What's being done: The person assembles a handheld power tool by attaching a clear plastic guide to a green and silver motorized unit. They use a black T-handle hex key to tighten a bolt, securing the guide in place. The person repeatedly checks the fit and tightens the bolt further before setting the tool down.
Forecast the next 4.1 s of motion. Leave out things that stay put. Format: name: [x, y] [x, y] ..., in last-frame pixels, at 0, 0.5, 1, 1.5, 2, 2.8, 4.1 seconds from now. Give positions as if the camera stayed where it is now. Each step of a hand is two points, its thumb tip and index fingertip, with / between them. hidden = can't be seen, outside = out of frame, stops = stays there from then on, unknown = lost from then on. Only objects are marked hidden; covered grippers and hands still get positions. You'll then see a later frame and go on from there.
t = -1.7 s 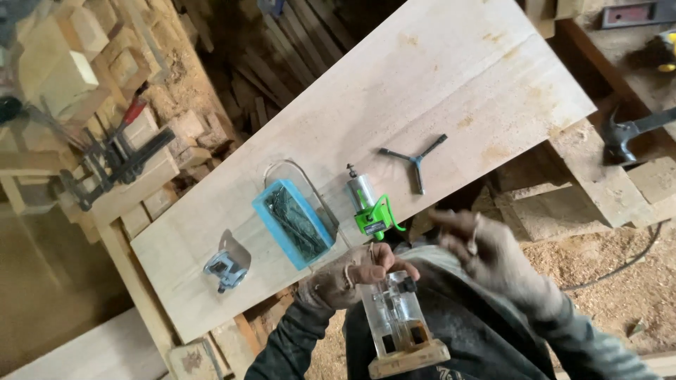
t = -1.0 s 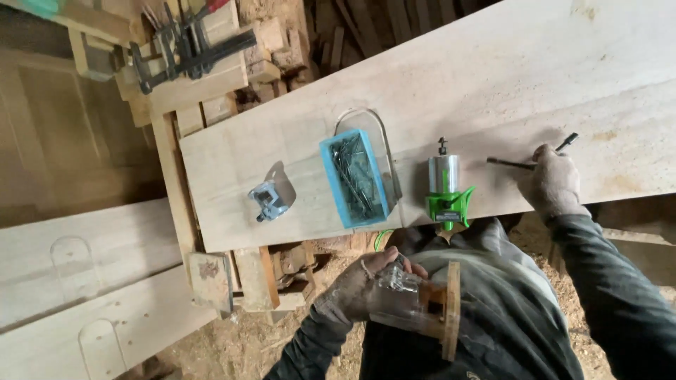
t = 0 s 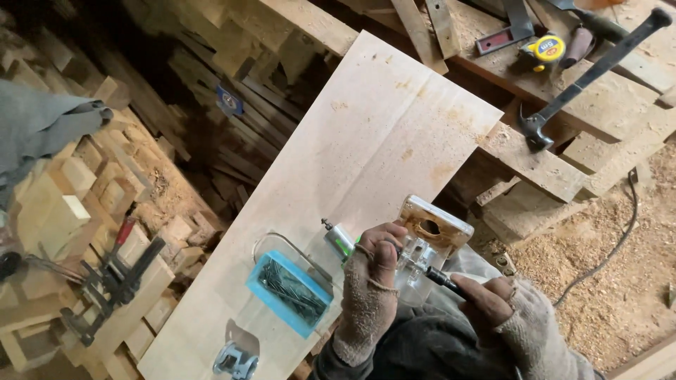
clear plastic router base guide: [427, 247] [451, 258] [457, 258] [460, 247] [471, 251] [468, 245] [460, 234]
black Y-shaped socket wrench: [494, 306] [525, 320] [540, 304] [563, 307] [597, 284] [601, 306] [544, 305]
left hand: [385, 245]/[401, 248] [421, 261]/[431, 257] [421, 245]/[434, 257] [427, 232]/[434, 244] [436, 224]/[450, 234] [433, 217]/[447, 224] [445, 222]/[445, 229]
right hand: [463, 299]/[457, 277] [491, 316]/[475, 290] [537, 324]/[518, 316] [570, 296]/[554, 299] [619, 264]/[582, 232] [566, 308]/[584, 270] [515, 302]/[499, 284]

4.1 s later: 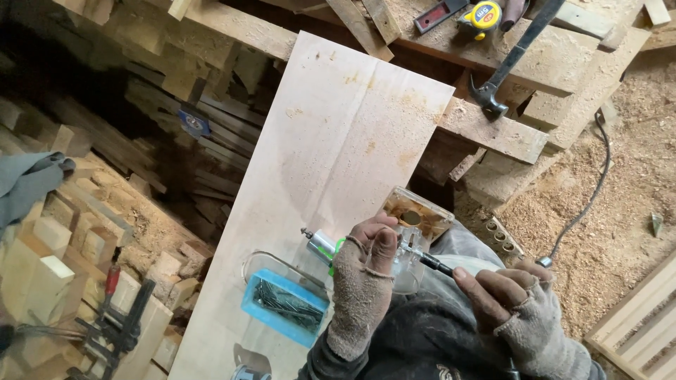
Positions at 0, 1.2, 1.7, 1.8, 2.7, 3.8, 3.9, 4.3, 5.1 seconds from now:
clear plastic router base guide: [410, 239] [404, 236] [400, 234] [396, 237] [383, 235] [387, 228] [387, 226] [381, 230] [381, 231]
black Y-shaped socket wrench: [495, 297] [483, 301] [470, 292] [468, 289] [479, 291] [481, 293] [470, 291] [491, 284] [474, 282]
left hand: [390, 233]/[397, 235] [376, 235]/[377, 229] [368, 235]/[388, 226] [375, 235]/[385, 220] [355, 226]/[366, 227] [358, 228]/[381, 233] [363, 235]/[385, 235] [335, 211]/[363, 210] [352, 223]/[373, 224]
right hand: [478, 290]/[459, 277] [462, 296]/[444, 265] [468, 288]/[435, 274] [464, 284]/[431, 268] [466, 288]/[445, 262] [451, 288]/[434, 262] [465, 283]/[427, 261] [465, 267]/[477, 284] [447, 281]/[428, 258]

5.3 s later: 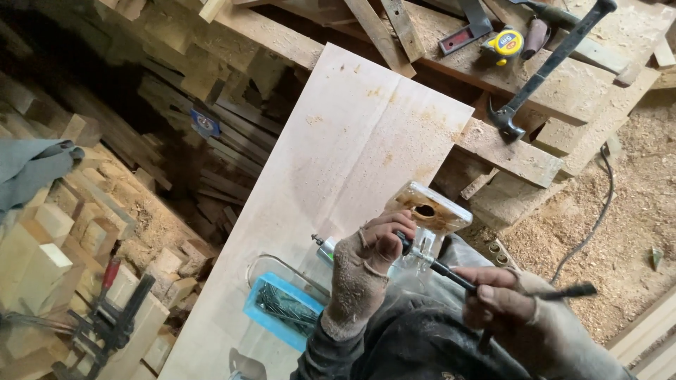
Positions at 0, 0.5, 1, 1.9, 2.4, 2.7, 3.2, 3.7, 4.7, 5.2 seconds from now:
clear plastic router base guide: [424, 232] [414, 238] [419, 249] [421, 229] [410, 212] [417, 235] [432, 264] [402, 261] [413, 253] [420, 230]
black Y-shaped socket wrench: [496, 300] [503, 298] [508, 298] [491, 285] [472, 285] [494, 220] [480, 240] [524, 297] [486, 291] [478, 275]
left hand: [399, 237]/[414, 241] [389, 226]/[398, 223] [396, 231]/[408, 235] [388, 239]/[400, 230] [365, 216]/[390, 215] [375, 226]/[398, 213] [403, 254]/[410, 239] [413, 247]/[408, 214] [396, 244]/[410, 244] [399, 220]/[403, 217]
right hand: [488, 295]/[456, 275] [481, 295]/[462, 271] [479, 300]/[458, 275] [462, 279]/[443, 265] [421, 261]/[415, 273] [472, 222]/[470, 192] [448, 232]/[445, 221] [501, 292]/[478, 270] [479, 303]/[442, 285] [469, 295]/[433, 267]

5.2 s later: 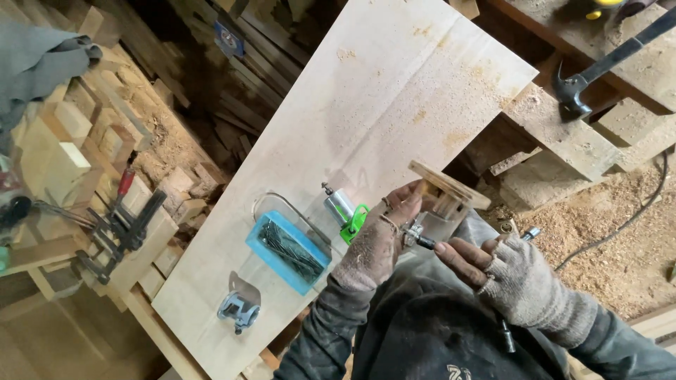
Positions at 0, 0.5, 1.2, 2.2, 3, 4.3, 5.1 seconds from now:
clear plastic router base guide: [439, 209] [427, 189] [420, 195] [421, 220] [436, 242] [474, 243] [495, 253]
black Y-shaped socket wrench: [490, 268] [494, 251] [482, 243] [498, 256] [513, 245] [575, 244] [588, 253]
left hand: [418, 195]/[423, 190] [388, 177]/[398, 202] [380, 167]/[391, 190] [392, 215]/[390, 241] [418, 267]/[422, 250] [435, 261]/[467, 246] [461, 264]/[471, 256]
right hand: [474, 286]/[443, 249] [472, 261]/[439, 234] [453, 234]/[423, 226] [481, 290]/[446, 238] [501, 272]/[464, 245] [547, 260]/[523, 237] [555, 261]/[541, 229]

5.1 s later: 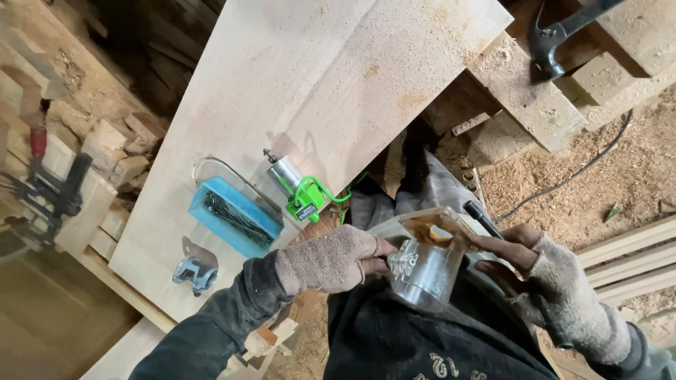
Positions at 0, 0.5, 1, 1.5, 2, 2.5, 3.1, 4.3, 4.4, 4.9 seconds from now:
clear plastic router base guide: [428, 259] [447, 292] [435, 289] [407, 286] [397, 305] [398, 305] [397, 302] [388, 290] [384, 283] [379, 280]
black Y-shaped socket wrench: [518, 268] [517, 304] [494, 327] [461, 335] [494, 334] [488, 340] [487, 334] [481, 354] [477, 344] [473, 343]
left hand: [392, 269]/[405, 257] [408, 294]/[390, 306] [406, 298]/[398, 294] [375, 283]/[383, 280] [369, 303]/[363, 297] [367, 318]/[359, 312] [367, 317]/[359, 315] [364, 298]/[352, 305] [363, 292]/[346, 307] [356, 284]/[327, 304]
right hand: [485, 270]/[476, 238] [496, 338]/[476, 266] [470, 311]/[467, 285] [443, 321]/[440, 293] [466, 325]/[445, 301] [470, 337]/[435, 323] [464, 326]/[436, 321] [464, 379]/[421, 316] [455, 364]/[423, 316] [431, 355]/[423, 319]

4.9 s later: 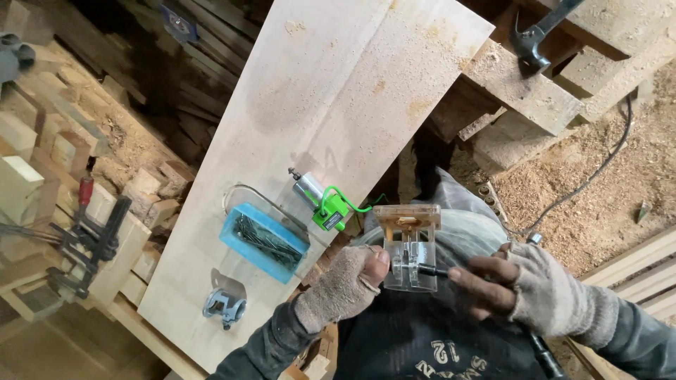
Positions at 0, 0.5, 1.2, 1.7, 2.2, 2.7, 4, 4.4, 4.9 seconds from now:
clear plastic router base guide: [410, 247] [405, 247] [430, 211] [413, 218] [413, 233] [415, 238] [427, 268] [433, 268] [439, 271]
black Y-shaped socket wrench: [511, 287] [519, 257] [500, 278] [515, 274] [523, 268] [512, 278] [523, 285] [521, 293] [519, 297]
left hand: [388, 254]/[363, 277] [385, 260]/[371, 279] [406, 270]/[394, 259] [381, 243]/[385, 253] [382, 254]/[377, 259] [388, 260]/[381, 262] [398, 268]/[388, 278] [407, 270]/[395, 279] [410, 271]/[397, 282]
right hand: [472, 311]/[458, 272] [465, 261]/[473, 266] [450, 255]/[447, 265] [480, 285]/[464, 277] [488, 269]/[468, 259] [486, 280]/[458, 279] [470, 279]/[453, 263] [460, 298]/[447, 277] [458, 296]/[456, 285]

